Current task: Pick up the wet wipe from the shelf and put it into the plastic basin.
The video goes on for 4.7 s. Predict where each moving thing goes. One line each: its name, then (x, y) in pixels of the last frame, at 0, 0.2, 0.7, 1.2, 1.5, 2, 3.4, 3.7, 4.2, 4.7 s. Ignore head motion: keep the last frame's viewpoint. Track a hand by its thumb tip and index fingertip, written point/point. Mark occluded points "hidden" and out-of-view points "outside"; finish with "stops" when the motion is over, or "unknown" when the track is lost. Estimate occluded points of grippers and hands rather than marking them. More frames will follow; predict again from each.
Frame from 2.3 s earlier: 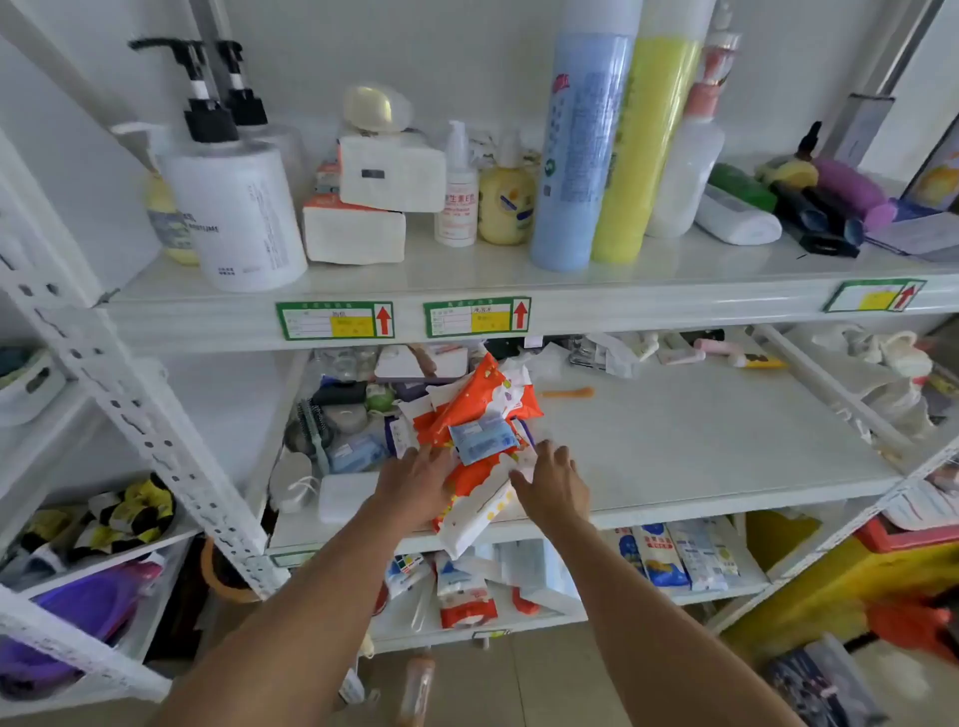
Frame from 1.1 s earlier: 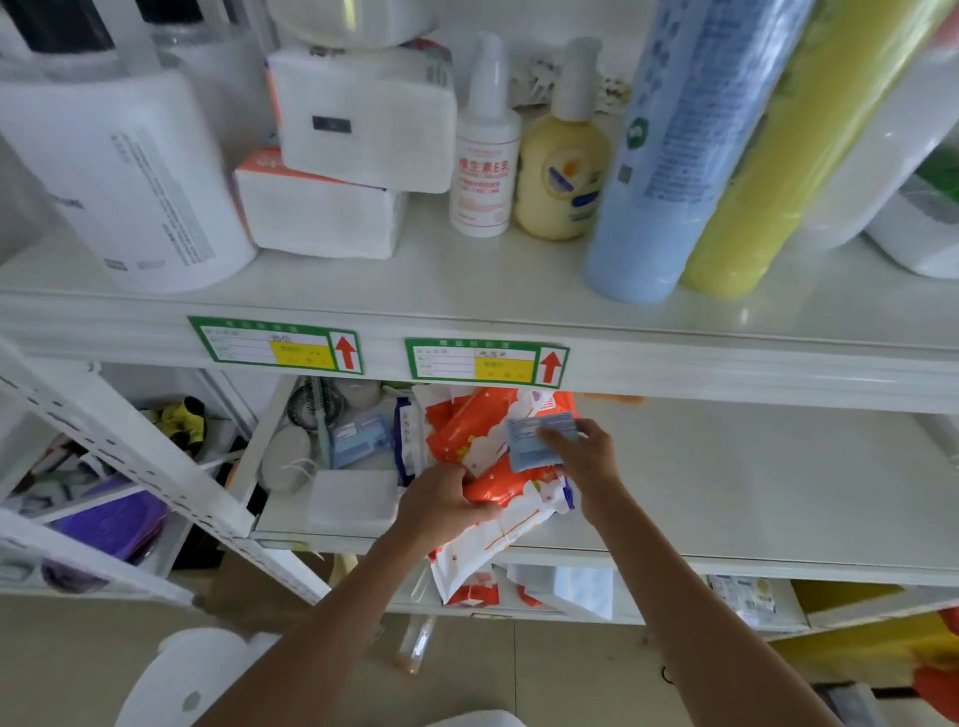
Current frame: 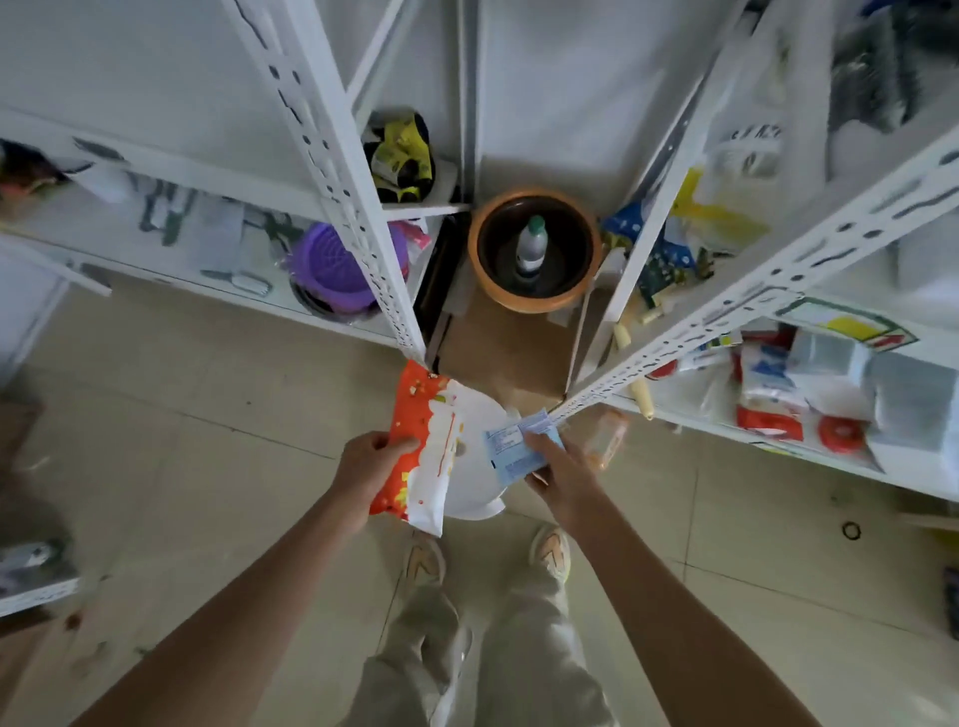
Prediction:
small light blue wet wipe pack: (521, 447) (494, 463) (474, 443) (479, 446) (479, 446) (479, 446) hidden hidden hidden hidden
orange and white wet wipe pack: outside outside outside outside outside outside outside outside (472, 494) (442, 416)
white and navy wet wipe pack: hidden hidden hidden hidden outside outside outside outside (572, 480) (491, 446)
left hand: (420, 444)/(410, 446) (421, 450)/(411, 453) (431, 440)/(428, 432) (484, 460)/(475, 439) (700, 437)/(669, 407) outside outside outside (471, 522)/(432, 499) (445, 428)/(430, 425)
right hand: (522, 440)/(522, 433) (495, 462)/(503, 459) (473, 445)/(481, 424) (499, 478)/(524, 449) (653, 474)/(675, 428) outside outside outside (583, 480)/(578, 466) (485, 436)/(498, 432)

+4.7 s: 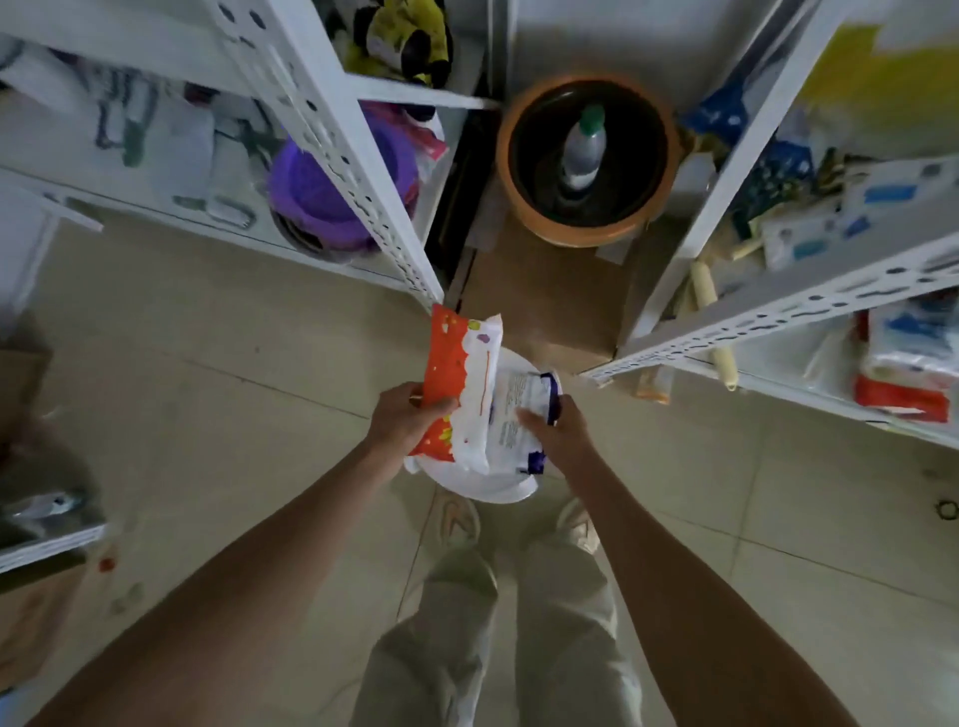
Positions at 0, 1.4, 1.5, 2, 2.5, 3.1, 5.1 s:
orange and white wet wipe pack: (460, 387) hidden hidden hidden hidden (433, 414) (433, 414)
white and navy wet wipe pack: outside outside outside outside outside hidden (455, 381)

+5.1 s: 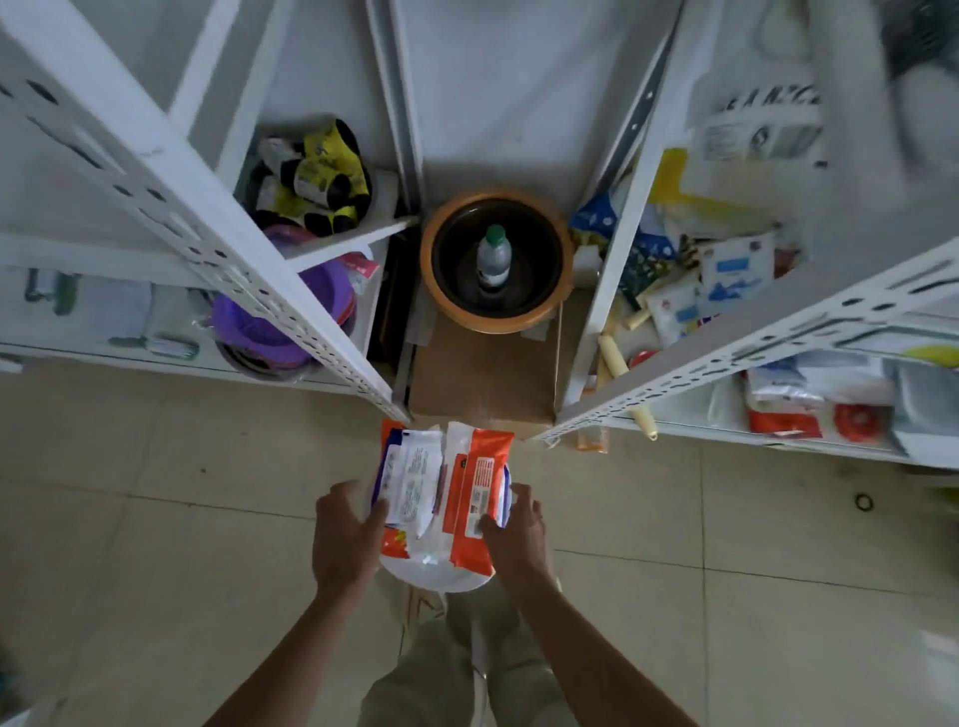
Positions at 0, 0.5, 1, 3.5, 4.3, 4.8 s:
small light blue wet wipe pack: outside outside outside outside (418, 485) (397, 486)
orange and white wet wipe pack: outside outside outside hidden (437, 505) (417, 513)

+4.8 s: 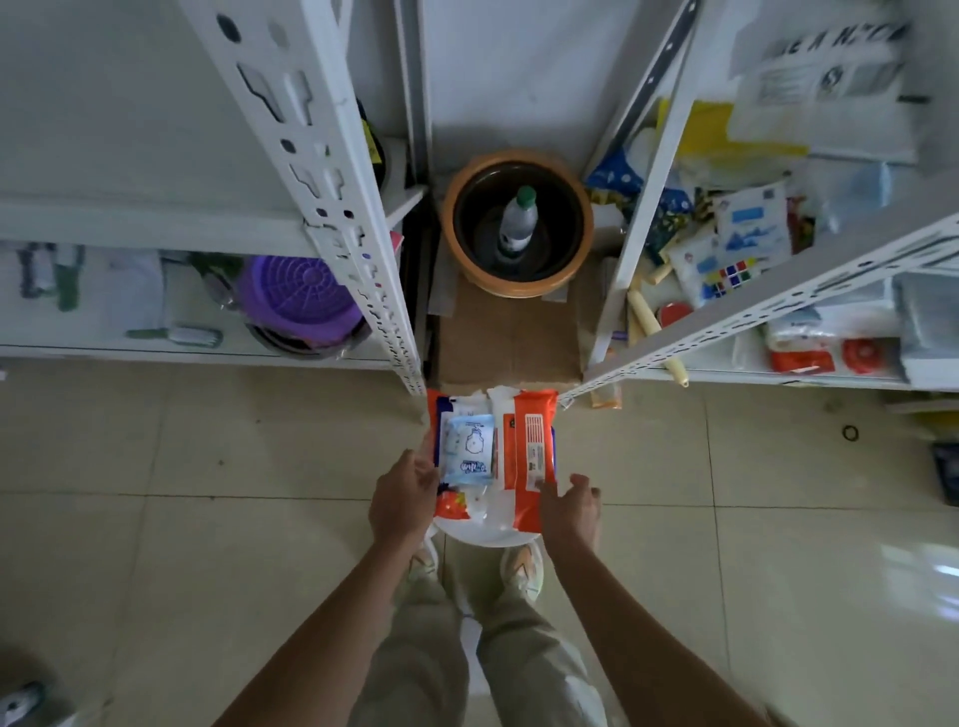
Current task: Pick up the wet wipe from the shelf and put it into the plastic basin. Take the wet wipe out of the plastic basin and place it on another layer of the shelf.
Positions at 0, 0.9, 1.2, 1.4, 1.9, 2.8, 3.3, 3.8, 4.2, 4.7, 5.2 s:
small light blue wet wipe pack: (466, 448) (466, 448) (466, 448) (466, 448) (466, 448) (467, 439) (279, 352) outside outside stops
orange and white wet wipe pack: (526, 457) (526, 457) (526, 457) (526, 457) (526, 457) (527, 459) (315, 364) outside outside outside outside

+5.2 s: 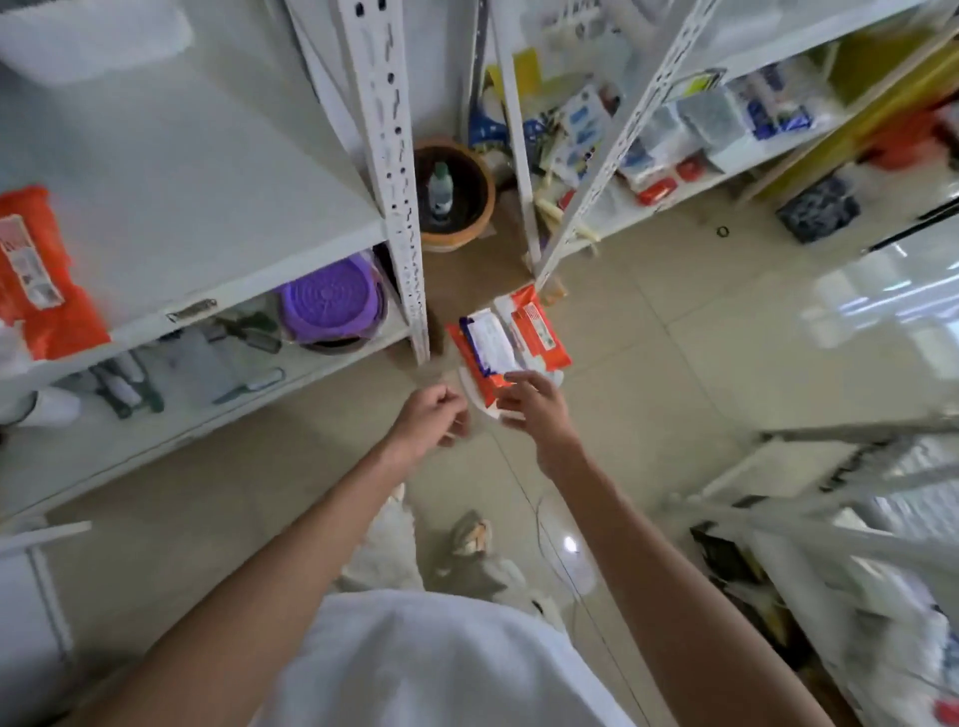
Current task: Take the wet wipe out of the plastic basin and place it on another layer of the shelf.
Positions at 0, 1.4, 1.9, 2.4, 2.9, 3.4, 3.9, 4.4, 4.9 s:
white and navy wet wipe pack: (489, 343) (499, 352) (453, 346) (100, 422) outside outside stops
orange and white wet wipe pack: (533, 330) (529, 338) (500, 325) (310, 371) outside outside stops
left hand: (462, 405)/(466, 410) (508, 347)/(494, 360) (476, 337)/(461, 353) (111, 429)/(96, 427) outside outside (248, 467)/(247, 481) (481, 432)/(487, 435) (492, 375)/(489, 383)
right hand: (514, 395)/(501, 384) (535, 329)/(539, 332) (511, 324)/(517, 319) (322, 372)/(333, 360) outside outside (272, 506)/(277, 481) (489, 437)/(487, 429) (591, 407)/(588, 404)

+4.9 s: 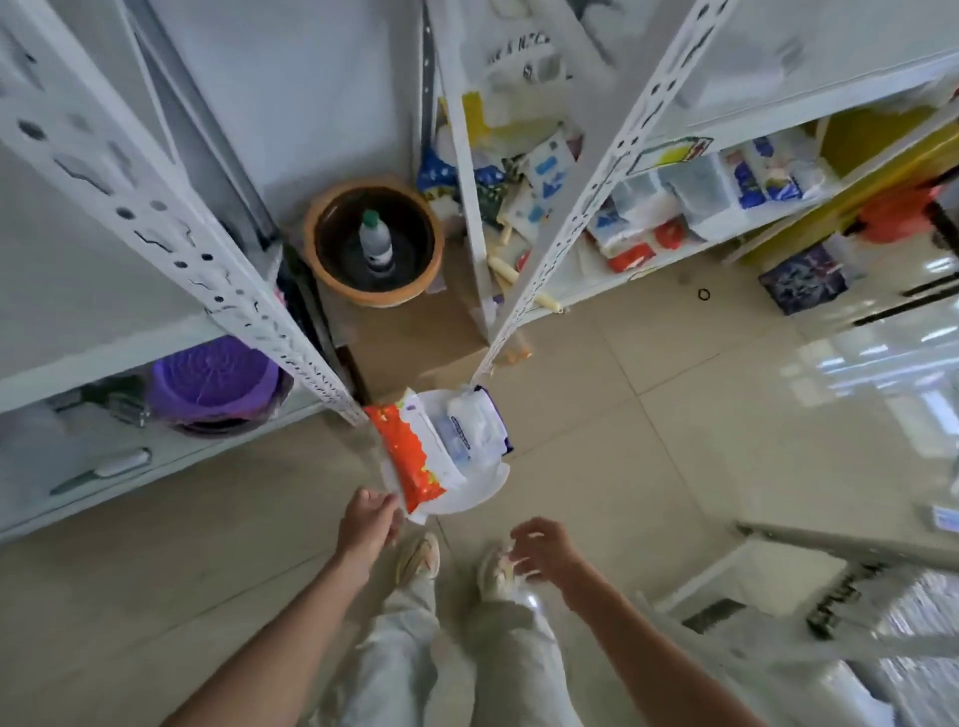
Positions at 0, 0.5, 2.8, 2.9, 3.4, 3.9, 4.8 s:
white and navy wet wipe pack: (479, 424) (473, 416) hidden hidden outside outside hidden
left hand: (400, 495)/(394, 505) (430, 430)/(399, 452) unknown
right hand: (525, 547)/(519, 548) (467, 423)/(492, 405) unknown

